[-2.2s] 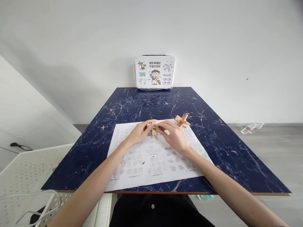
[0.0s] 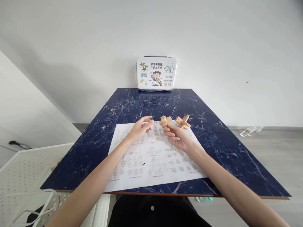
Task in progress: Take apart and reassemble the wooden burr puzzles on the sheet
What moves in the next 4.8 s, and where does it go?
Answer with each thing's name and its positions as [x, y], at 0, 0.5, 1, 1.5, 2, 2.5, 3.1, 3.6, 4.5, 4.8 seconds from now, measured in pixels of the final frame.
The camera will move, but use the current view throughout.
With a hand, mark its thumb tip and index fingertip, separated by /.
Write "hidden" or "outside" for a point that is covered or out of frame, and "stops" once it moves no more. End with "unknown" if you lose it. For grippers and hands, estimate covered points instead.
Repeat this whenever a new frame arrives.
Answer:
small pale wooden burr puzzle: [165, 122] [171, 116] stops
larger brown wooden burr puzzle: [183, 122] [183, 122] [183, 122] [183, 122] [183, 122] [183, 122] [183, 122] [187, 120] [161, 122] [159, 126]
left hand: [153, 121]/[153, 118] [159, 139]/[157, 138] [158, 138]/[157, 138] [158, 138]/[156, 138] [158, 138]/[156, 138] [158, 138]/[157, 138] [158, 138]/[158, 139] [158, 138]/[158, 139] [148, 116]/[151, 122] [154, 121]/[162, 126]
right hand: [165, 123]/[165, 126] [159, 131]/[161, 136] [158, 131]/[161, 137] [158, 131]/[161, 137] [158, 131]/[161, 137] [158, 131]/[161, 137] [174, 116]/[173, 126] [181, 115]/[180, 121] [161, 127]/[164, 138] [158, 132]/[164, 142]

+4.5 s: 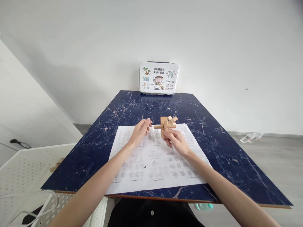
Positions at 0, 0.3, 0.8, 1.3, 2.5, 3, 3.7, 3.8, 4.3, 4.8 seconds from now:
larger brown wooden burr puzzle: [164, 125] [162, 129] [161, 130] [161, 129] [158, 132] [157, 132] [158, 130] [158, 132] [160, 131] [160, 130]
left hand: [150, 119]/[153, 125] [157, 124]/[165, 130] [160, 131]/[163, 127] [160, 133]/[164, 126] [163, 142]/[160, 124] [162, 142]/[160, 124] [163, 141]/[160, 123] [162, 143]/[161, 124] [164, 146]/[161, 124] [164, 143]/[160, 123]
right hand: [164, 130]/[167, 141] [160, 135]/[166, 145] [160, 137]/[170, 144] [161, 136]/[167, 143] [164, 131]/[162, 132] [163, 133]/[160, 134] [166, 129]/[163, 128] [165, 130]/[164, 129] [166, 129]/[164, 128] [166, 127]/[166, 128]

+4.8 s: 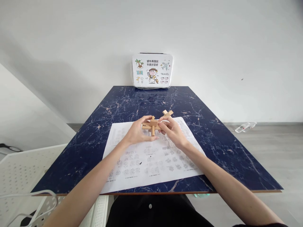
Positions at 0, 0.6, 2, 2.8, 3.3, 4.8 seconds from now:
larger brown wooden burr puzzle: [152, 126] [152, 128] [153, 126] [156, 121] [157, 120] [154, 124]
left hand: [158, 138]/[154, 118] [157, 142]/[153, 119] [159, 138]/[156, 124] [158, 131]/[148, 114] [157, 128]/[155, 121] [147, 118]/[148, 120]

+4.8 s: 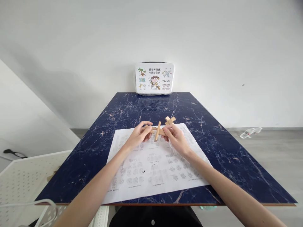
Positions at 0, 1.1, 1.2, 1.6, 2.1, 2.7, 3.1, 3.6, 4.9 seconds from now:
larger brown wooden burr puzzle: [158, 131] [164, 130] [164, 129] [163, 126] [149, 120] [143, 129] [143, 131] [142, 132] [117, 130]
left hand: [151, 125]/[152, 126] [154, 126]/[156, 128] [154, 125]/[156, 129] [152, 123]/[151, 129] [139, 120]/[138, 128] [134, 124]/[131, 128] [136, 128]/[131, 134] [137, 129]/[138, 127] [132, 133]/[134, 130]
right hand: [165, 128]/[165, 131] [167, 128]/[162, 128] [169, 127]/[163, 128] [167, 122]/[161, 124] [154, 116]/[149, 122] [148, 128]/[155, 134] [149, 132]/[152, 129] [150, 133]/[150, 132] [151, 135]/[148, 131]

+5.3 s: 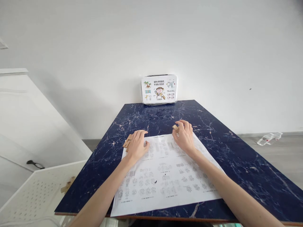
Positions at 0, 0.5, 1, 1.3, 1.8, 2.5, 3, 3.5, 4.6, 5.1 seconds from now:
small pale wooden burr puzzle: [176, 128] [174, 130] [156, 141] [155, 139] [153, 136] [154, 136] [155, 137] [154, 137] [157, 134] [153, 140]
left hand: [145, 141]/[148, 134] [151, 145]/[156, 141] [150, 137]/[158, 139] [151, 140]/[155, 140] [156, 141]/[155, 135] [159, 145]/[153, 130] [158, 145]/[154, 132] [158, 145]/[153, 133] [151, 145]/[148, 134] [156, 144]/[153, 134]
right hand: [175, 130]/[175, 124] [173, 133]/[174, 125] [155, 148]/[154, 133] [154, 147]/[155, 130] [158, 139]/[157, 136] [160, 136]/[158, 136] [159, 138]/[159, 137] [160, 138]/[158, 136] [164, 131]/[163, 134] [158, 137]/[156, 139]

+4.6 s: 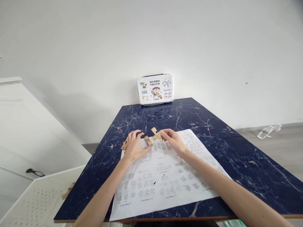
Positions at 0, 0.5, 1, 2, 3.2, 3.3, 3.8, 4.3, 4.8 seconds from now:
small pale wooden burr puzzle: [154, 135] [150, 141] [149, 138] [146, 145] [144, 141] stops
left hand: [149, 146]/[146, 136] [154, 145]/[150, 135] [152, 143]/[146, 133] [150, 147]/[151, 139] [157, 154]/[153, 158] stops
right hand: [161, 131]/[160, 134] [155, 138]/[154, 140] [162, 131]/[163, 133] [158, 144]/[151, 139] [161, 156]/[157, 158] stops

